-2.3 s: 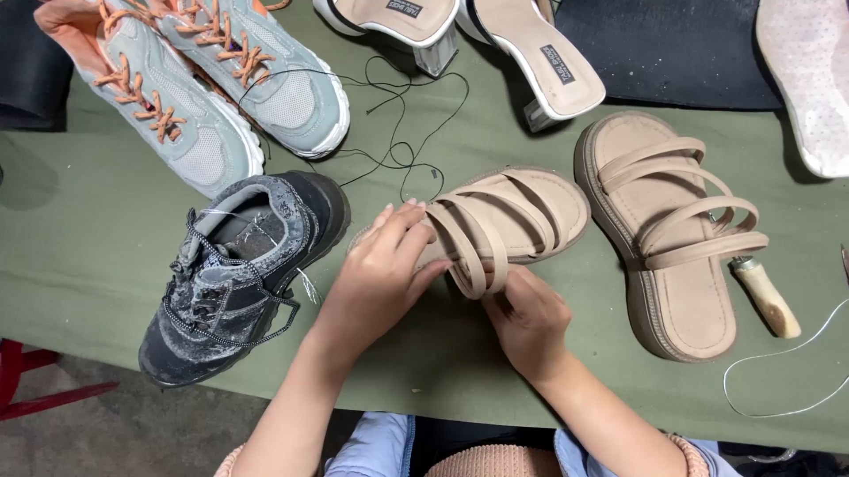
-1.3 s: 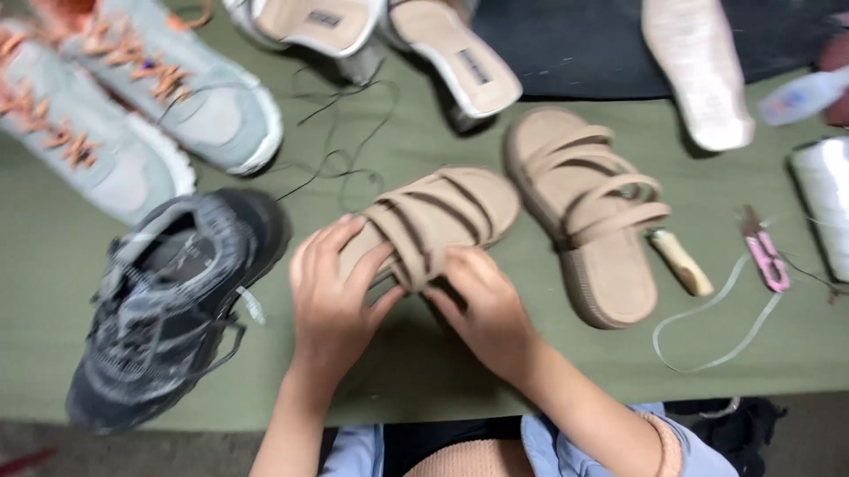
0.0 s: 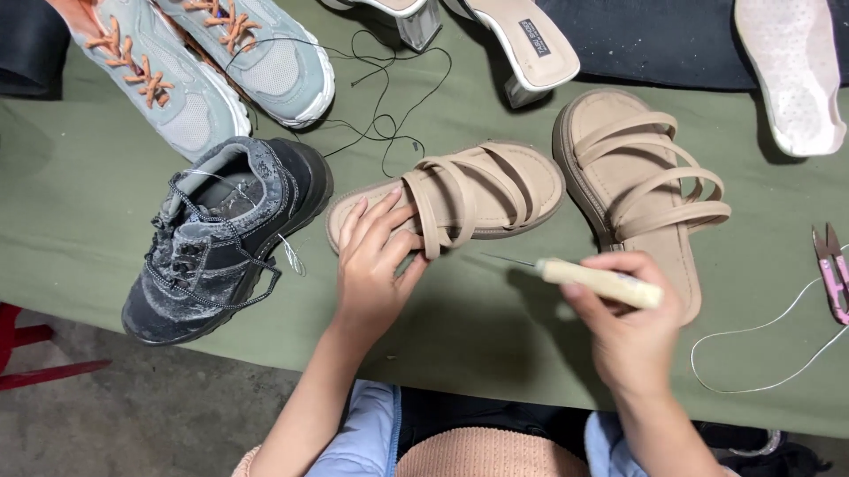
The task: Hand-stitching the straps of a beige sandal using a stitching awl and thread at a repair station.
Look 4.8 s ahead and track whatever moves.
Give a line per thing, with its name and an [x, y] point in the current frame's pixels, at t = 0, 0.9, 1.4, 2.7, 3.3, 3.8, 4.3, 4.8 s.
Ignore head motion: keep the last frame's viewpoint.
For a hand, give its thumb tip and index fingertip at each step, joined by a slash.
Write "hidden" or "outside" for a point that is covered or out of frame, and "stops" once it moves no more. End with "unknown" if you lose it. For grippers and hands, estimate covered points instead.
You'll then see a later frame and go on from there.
wooden-handled stitching awl: [584, 278] [538, 245] [503, 292] [510, 286] [537, 266] [518, 282] [493, 303] [530, 291]
left hand: [422, 246]/[417, 255] [421, 236]/[417, 231] [427, 236]/[407, 222] [424, 230]/[400, 226] [426, 230]/[397, 217] [437, 232]/[403, 188] stops
right hand: [565, 282]/[590, 268] [513, 235]/[516, 225] [477, 283]/[485, 263] [489, 283]/[501, 267] [521, 259]/[522, 254] [489, 278]/[499, 260] [472, 294]/[477, 283] [510, 291]/[522, 275]

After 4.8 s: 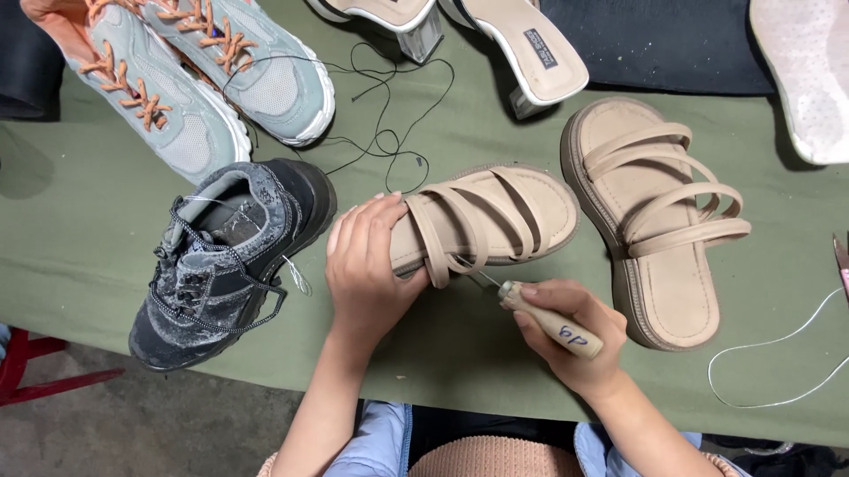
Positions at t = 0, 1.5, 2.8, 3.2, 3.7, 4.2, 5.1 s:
beige strappy sandal: [467, 220] [451, 231] [453, 238] [460, 230] [458, 223] stops
wooden-handled stitching awl: [541, 313] [586, 331] [532, 249] stops
left hand: [446, 251]/[403, 208] [441, 292]/[390, 246] [408, 259]/[430, 219] [451, 293]/[424, 288] [482, 301]/[458, 255] [483, 299]/[463, 255] [486, 305]/[467, 259]
right hand: [520, 313]/[533, 297] [570, 322]/[573, 305] [503, 277]/[516, 238] [509, 250]/[512, 268] [503, 247]/[498, 256] [495, 253]/[488, 252] [500, 271]/[495, 272]

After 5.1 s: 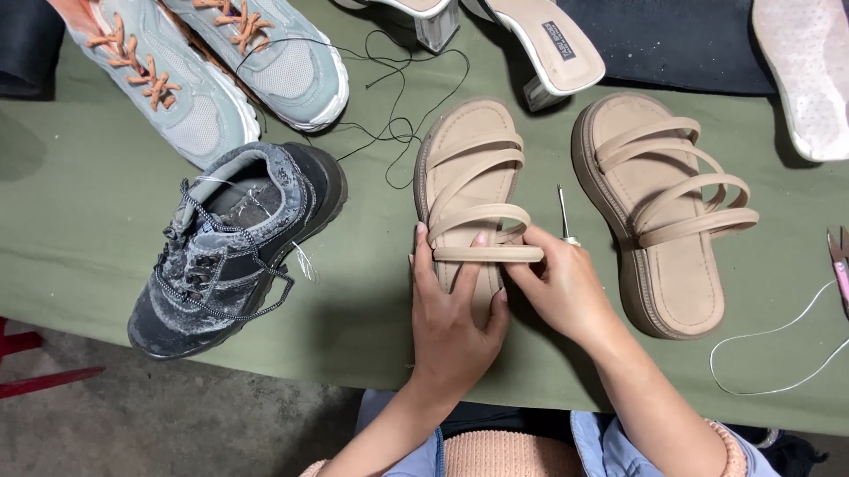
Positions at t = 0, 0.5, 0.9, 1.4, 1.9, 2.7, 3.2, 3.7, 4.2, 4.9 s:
left hand: [499, 288]/[482, 242] [457, 259]/[417, 238] [439, 242]/[437, 228] [473, 218]/[460, 196] [470, 245]/[449, 226] [496, 283]/[498, 249] [482, 238]/[469, 200] [477, 231]/[477, 212] [503, 273]/[504, 244] [499, 273]/[501, 247]
right hand: [510, 257]/[505, 259] [518, 253]/[532, 261] [513, 252]/[521, 267] [515, 213]/[524, 186] [518, 242]/[560, 218] [514, 251]/[521, 254] [515, 233]/[516, 197] [510, 240]/[525, 207] [511, 248]/[507, 247] [509, 255]/[519, 261]

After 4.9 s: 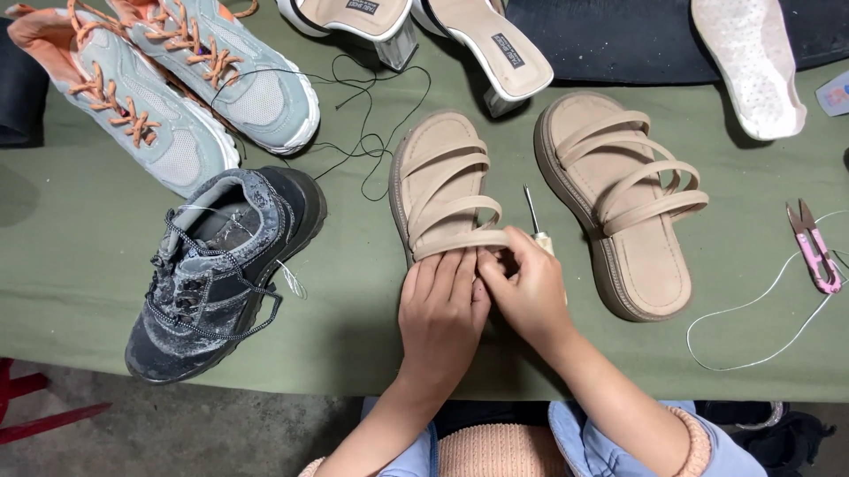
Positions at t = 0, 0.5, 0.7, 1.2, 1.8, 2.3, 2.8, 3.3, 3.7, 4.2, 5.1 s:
beige strappy sandal: [443, 215] [445, 228] [441, 225] [435, 222] [448, 232] [477, 242] [506, 228] [504, 236] [482, 229] [494, 228] [489, 234]
beige strappy sandal: [618, 204] [618, 204] [618, 204] [618, 204] [618, 204] [618, 204] [618, 204] [618, 204] [618, 204] [590, 211] [582, 209]
wooden-handled stitching awl: [543, 244] [543, 244] [543, 244] [542, 241] [542, 240] [781, 261] [728, 242] stops
pink thread snips: [813, 248] [813, 248] [813, 248] [813, 248] [813, 248] [813, 248] [802, 249] [782, 248] [740, 212] [748, 211] [748, 211]
white clear-heeled mule: [488, 40] [488, 40] [488, 40] [488, 40] [488, 40] [488, 40] [488, 40] [488, 40] [488, 40] [488, 40] outside
left hand: [473, 274]/[473, 249] [418, 268]/[396, 245] [479, 283]/[476, 274] [467, 283]/[458, 258] [439, 294]/[378, 258] [495, 308]/[414, 234] [522, 292]/[453, 239] [616, 351]/[617, 324] [486, 281]/[421, 234] [470, 270]/[451, 223] [481, 279]/[447, 227]
right hand: [485, 255]/[496, 261] [484, 256]/[501, 232] [494, 242]/[513, 223] [474, 208]/[450, 196] [515, 287]/[548, 229] [773, 279]/[787, 240] [813, 257]/[826, 247] [738, 244]/[779, 252] [727, 220]/[737, 203] [626, 245]/[640, 263] [508, 19]/outside

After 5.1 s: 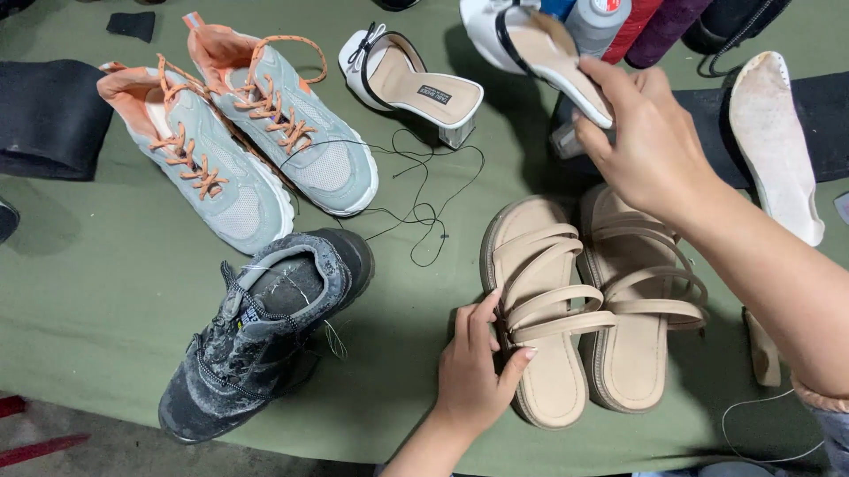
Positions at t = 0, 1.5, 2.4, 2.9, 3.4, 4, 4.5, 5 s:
beige strappy sandal: [539, 307] [539, 309] [538, 299] [562, 300] [544, 268] stops
beige strappy sandal: [634, 294] [634, 294] [632, 289] [668, 291] [639, 260] stops
wooden-handled stitching awl: [761, 347] [761, 347] [761, 347] [761, 347] [761, 347] [768, 322] hidden hidden
white clear-heeled mule: [541, 58] [500, 86] stops
length of white thread: [738, 407] [738, 407] [738, 407] [738, 407] [738, 407] [745, 415] [792, 406] [784, 416]
left hand: [529, 351]/[496, 296] [530, 353]/[486, 295] [514, 325]/[484, 293] [536, 333]/[489, 290] [532, 352]/[498, 297] [712, 457]/[747, 463] [713, 432]/[702, 433] [732, 471]/[685, 454]
right hand: [580, 123]/[584, 61] [772, 317]/[757, 280] [654, 309]/[658, 309] [673, 346]/[714, 298] [730, 344]/[719, 333] [764, 335]/[796, 298] unknown

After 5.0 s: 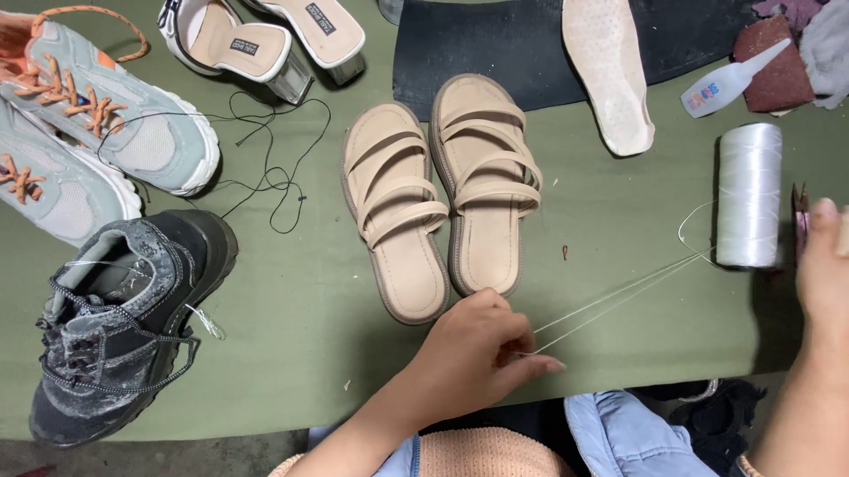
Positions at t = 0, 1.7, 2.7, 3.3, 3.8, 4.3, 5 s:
wooden-handled stitching awl: hidden hidden [682, 294] [845, 155] [610, 250] [596, 256] [569, 270]
length of white thread: [604, 305] [449, 325] [506, 331] [501, 254] [476, 259] stops
left hand: [556, 364]/[521, 358] [309, 371]/[312, 354] [385, 391]/[374, 321] [337, 380]/[347, 350] [314, 285]/[278, 225] [370, 245]/[351, 223] [389, 241]/[356, 222]

